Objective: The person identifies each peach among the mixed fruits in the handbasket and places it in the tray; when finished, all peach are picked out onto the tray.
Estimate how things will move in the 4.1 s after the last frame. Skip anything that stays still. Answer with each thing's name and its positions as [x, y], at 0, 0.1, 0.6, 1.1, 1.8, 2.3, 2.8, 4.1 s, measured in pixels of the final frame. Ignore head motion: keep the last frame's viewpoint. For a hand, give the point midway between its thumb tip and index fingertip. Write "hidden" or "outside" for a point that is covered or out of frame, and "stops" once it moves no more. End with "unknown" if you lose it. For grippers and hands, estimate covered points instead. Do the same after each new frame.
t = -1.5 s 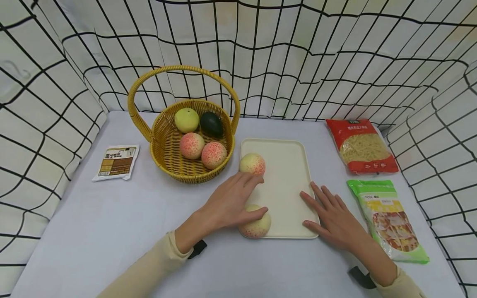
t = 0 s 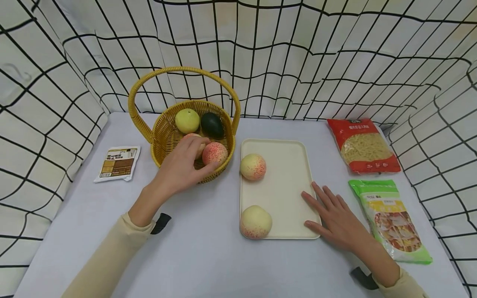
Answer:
left hand: [205, 154] [202, 154] [193, 148] [190, 147] stops

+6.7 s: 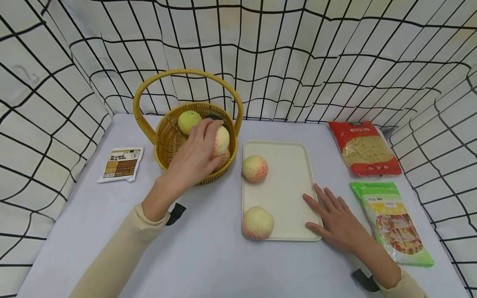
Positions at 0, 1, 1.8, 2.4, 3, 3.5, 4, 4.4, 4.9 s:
pink and yellow peach: [217, 141] [243, 148] [266, 155] [283, 161] [285, 165] [285, 166] [286, 168] stops
left hand: [216, 140] [240, 148] [262, 155] [280, 162] [280, 166] [281, 167] [281, 168] [282, 173] [283, 175]

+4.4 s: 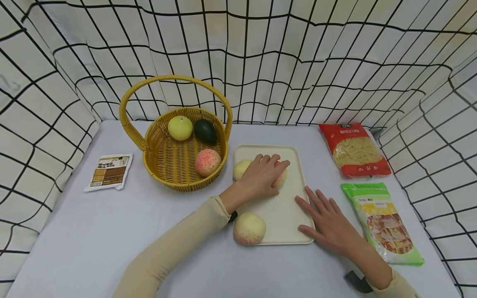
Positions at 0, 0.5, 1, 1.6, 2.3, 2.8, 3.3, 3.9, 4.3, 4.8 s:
left hand: [273, 176] [275, 178] [271, 176] [261, 171] [244, 163] [218, 159] [207, 157] [206, 158] [205, 159] [208, 162]

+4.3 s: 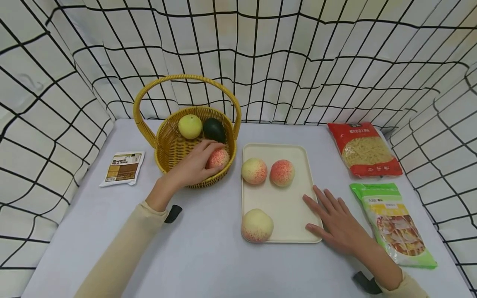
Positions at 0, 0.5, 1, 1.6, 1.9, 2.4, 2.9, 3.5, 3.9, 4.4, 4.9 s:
pink and yellow peach: [217, 160] [218, 158] [218, 157] [218, 156] [217, 157] [213, 154] [209, 150] [209, 151] [209, 151] [212, 151] [216, 152]

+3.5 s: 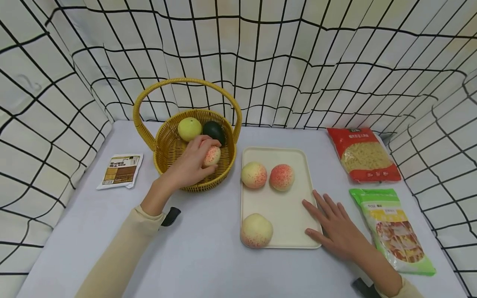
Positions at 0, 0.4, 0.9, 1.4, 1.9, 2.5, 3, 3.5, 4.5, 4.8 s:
pink and yellow peach: [209, 154] [209, 154] [213, 154] [216, 155] [222, 157] [227, 160] [236, 164] [249, 170] [266, 178] [271, 184]
left hand: [209, 156] [209, 156] [213, 158] [216, 158] [222, 160] [228, 163] [238, 168] [250, 176] [265, 183] [270, 189]

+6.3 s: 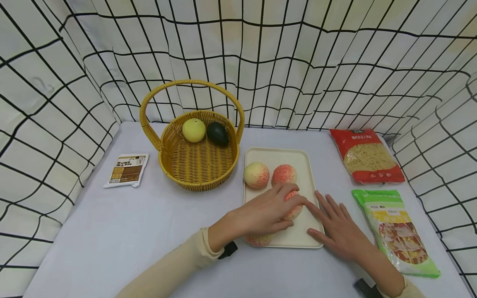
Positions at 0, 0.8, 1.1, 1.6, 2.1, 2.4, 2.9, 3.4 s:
pink and yellow peach: [291, 206] [294, 212] [294, 215] [294, 218] [293, 219] [293, 220] [291, 223] hidden
left hand: [290, 212] [294, 219] [294, 222] [294, 224] [292, 224] [292, 225] [294, 228] unknown

